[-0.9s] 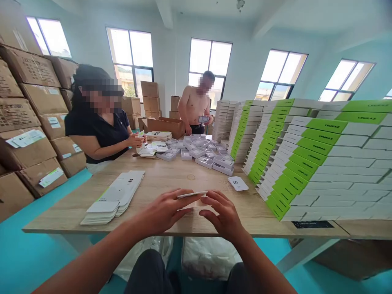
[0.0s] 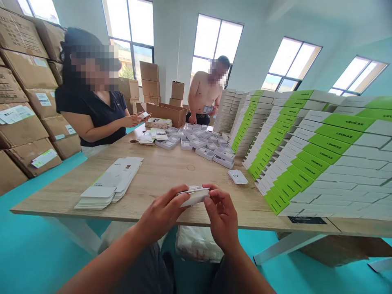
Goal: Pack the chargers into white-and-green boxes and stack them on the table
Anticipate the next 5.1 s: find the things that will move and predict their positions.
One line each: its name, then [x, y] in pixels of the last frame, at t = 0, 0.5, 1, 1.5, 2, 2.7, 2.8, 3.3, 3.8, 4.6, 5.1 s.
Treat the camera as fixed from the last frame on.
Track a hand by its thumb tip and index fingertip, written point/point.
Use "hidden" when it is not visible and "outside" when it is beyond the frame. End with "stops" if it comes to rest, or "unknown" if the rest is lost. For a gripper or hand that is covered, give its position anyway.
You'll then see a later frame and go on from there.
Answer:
white-and-green box: [195, 196] [191, 200] [192, 185] [199, 203] [188, 166] [192, 166] [192, 165] [185, 158] [186, 160] [188, 164] [192, 166]
charger in plastic tray: [223, 159] [223, 159] [223, 159] [223, 159] [223, 159] [223, 159] [223, 159] [223, 158] [198, 198] [188, 202] [210, 183]
small white printed card: [238, 176] [238, 176] [238, 176] [238, 176] [235, 174] [203, 165] [200, 167] hidden hidden hidden hidden
left hand: [184, 205]/[190, 199] [186, 207]/[189, 202] [183, 194]/[180, 176] [190, 184]/[200, 173] [190, 168]/[189, 161] [185, 169]/[188, 160] [184, 169]/[187, 160] [183, 161]/[182, 154] [182, 164]/[182, 154] [181, 168]/[184, 157] [186, 170]/[190, 162]
right hand: [208, 199]/[210, 194] [202, 196]/[200, 199] [203, 190]/[198, 180] [213, 176]/[212, 174] [239, 181]/[235, 178] [205, 163]/[205, 172] [203, 162]/[200, 170] [221, 153]/[222, 148] [201, 218]/[204, 192] [191, 218]/[187, 203] [215, 195]/[215, 177]

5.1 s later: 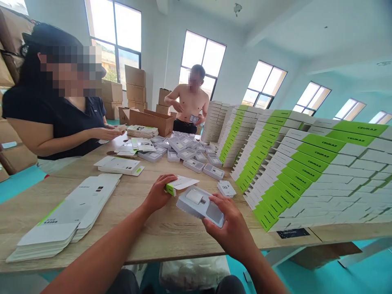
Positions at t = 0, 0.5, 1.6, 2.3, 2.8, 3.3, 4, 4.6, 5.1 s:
white-and-green box: [181, 185] [190, 195] [192, 237] [189, 242] [223, 215] [341, 131] [340, 136] [340, 140] [340, 140]
white-and-green box: [77, 208] [77, 208] [77, 208] [77, 208] hidden hidden [91, 193] [160, 231] [189, 231]
charger in plastic tray: [201, 205] [196, 198] hidden hidden hidden hidden hidden hidden hidden
left hand: [174, 189]/[179, 180] [183, 199]/[187, 189] [176, 241]/[180, 239] [178, 241]/[186, 230] unknown
right hand: [207, 221]/[207, 199] [185, 206]/[210, 174] [203, 242]/[201, 237] [203, 241]/[198, 240] [235, 249]/[231, 206] [320, 140]/[324, 133] [206, 230]/[204, 223] [184, 233]/[178, 241] [209, 217]/[198, 233]

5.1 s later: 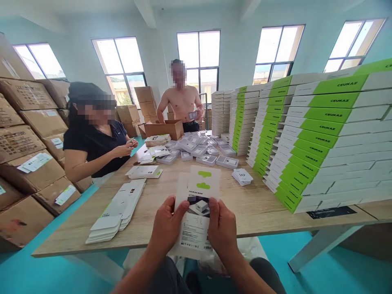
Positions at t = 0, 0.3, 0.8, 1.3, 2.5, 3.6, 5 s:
white-and-green box: [196, 214] [204, 228] [197, 219] [212, 209] [211, 223] [183, 225] [189, 204]
left hand: [188, 201]/[190, 205] [191, 199]/[201, 210] [189, 204]/[202, 195] [194, 228]/[206, 193] [194, 222]/[199, 228] [194, 223]/[202, 218] [183, 207]/[179, 189]
right hand: [210, 201]/[206, 216] [214, 196]/[203, 204] [207, 209]/[199, 215] [219, 188]/[200, 194] [203, 211]/[212, 223] [213, 214]/[215, 222] [215, 208]/[215, 193]

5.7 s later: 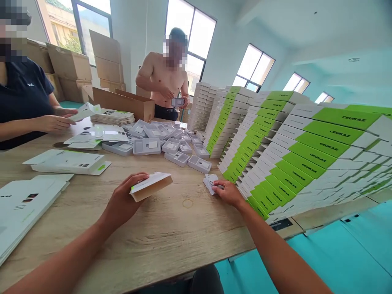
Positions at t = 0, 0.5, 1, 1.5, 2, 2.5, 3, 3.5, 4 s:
white-and-green box: [151, 186] [154, 186] [124, 175] [136, 174] [144, 191] [161, 207] [166, 223] [163, 287] outside
charger in plastic tray: [177, 158] [177, 158] [141, 159] [183, 210] [149, 249] [185, 216] [173, 214] hidden hidden
small white printed card: [212, 183] [167, 195] hidden hidden hidden hidden hidden hidden hidden
left hand: [149, 190]/[148, 179] [145, 191]/[150, 178] [131, 177]/[125, 166] [136, 184]/[135, 172] [135, 194]/[144, 181] [144, 204]/[159, 194] [155, 231]/[158, 210] [141, 281]/[143, 250] outside
right hand: [212, 186]/[212, 186] [172, 192]/[174, 205] [146, 171]/[148, 155] [182, 225]/[189, 199] [164, 290]/[143, 229] [193, 247]/[196, 206] [189, 256]/[211, 207] [182, 273]/[178, 252] [182, 291]/[181, 284]

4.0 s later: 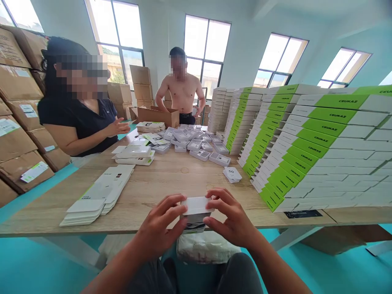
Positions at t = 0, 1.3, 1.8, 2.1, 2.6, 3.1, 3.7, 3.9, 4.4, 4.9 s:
white-and-green box: [196, 212] [237, 162] [351, 88] [354, 87] [361, 84] stops
white-and-green box: [103, 190] hidden hidden [106, 190] [150, 207] [164, 206] [191, 217] [189, 211] [185, 213] [201, 202]
right hand: [206, 216]/[205, 211] [255, 185]/[257, 152] [357, 78]/[365, 80] [225, 235]/[219, 219] [177, 185]/[167, 190] [196, 198]/[183, 204] [206, 194]/[193, 206] [207, 195]/[197, 207] [204, 202]/[194, 210] [223, 186]/[202, 189]

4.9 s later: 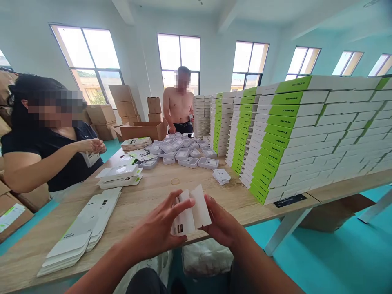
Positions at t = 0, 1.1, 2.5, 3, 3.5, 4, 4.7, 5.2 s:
white-and-green box: [190, 212] [187, 219] [184, 218] [181, 206] [179, 200] [166, 180] [174, 183] [165, 179]
small white printed card: [221, 176] [221, 176] [221, 176] [221, 176] [221, 176] [218, 174] [180, 178] hidden
left hand: [177, 235]/[191, 201] [174, 226]/[193, 219] [176, 235]/[179, 230] [167, 216]/[172, 205] [173, 198]/[177, 189] [169, 183]/[166, 178] [168, 188]/[168, 178] [163, 183]/[163, 174]
right hand: [204, 193]/[187, 199] [195, 210]/[191, 213] [193, 215]/[192, 220] [196, 211]/[187, 202] [206, 183]/[204, 180] [220, 181]/[216, 179] [178, 177]/[179, 180] [205, 160]/[206, 155]

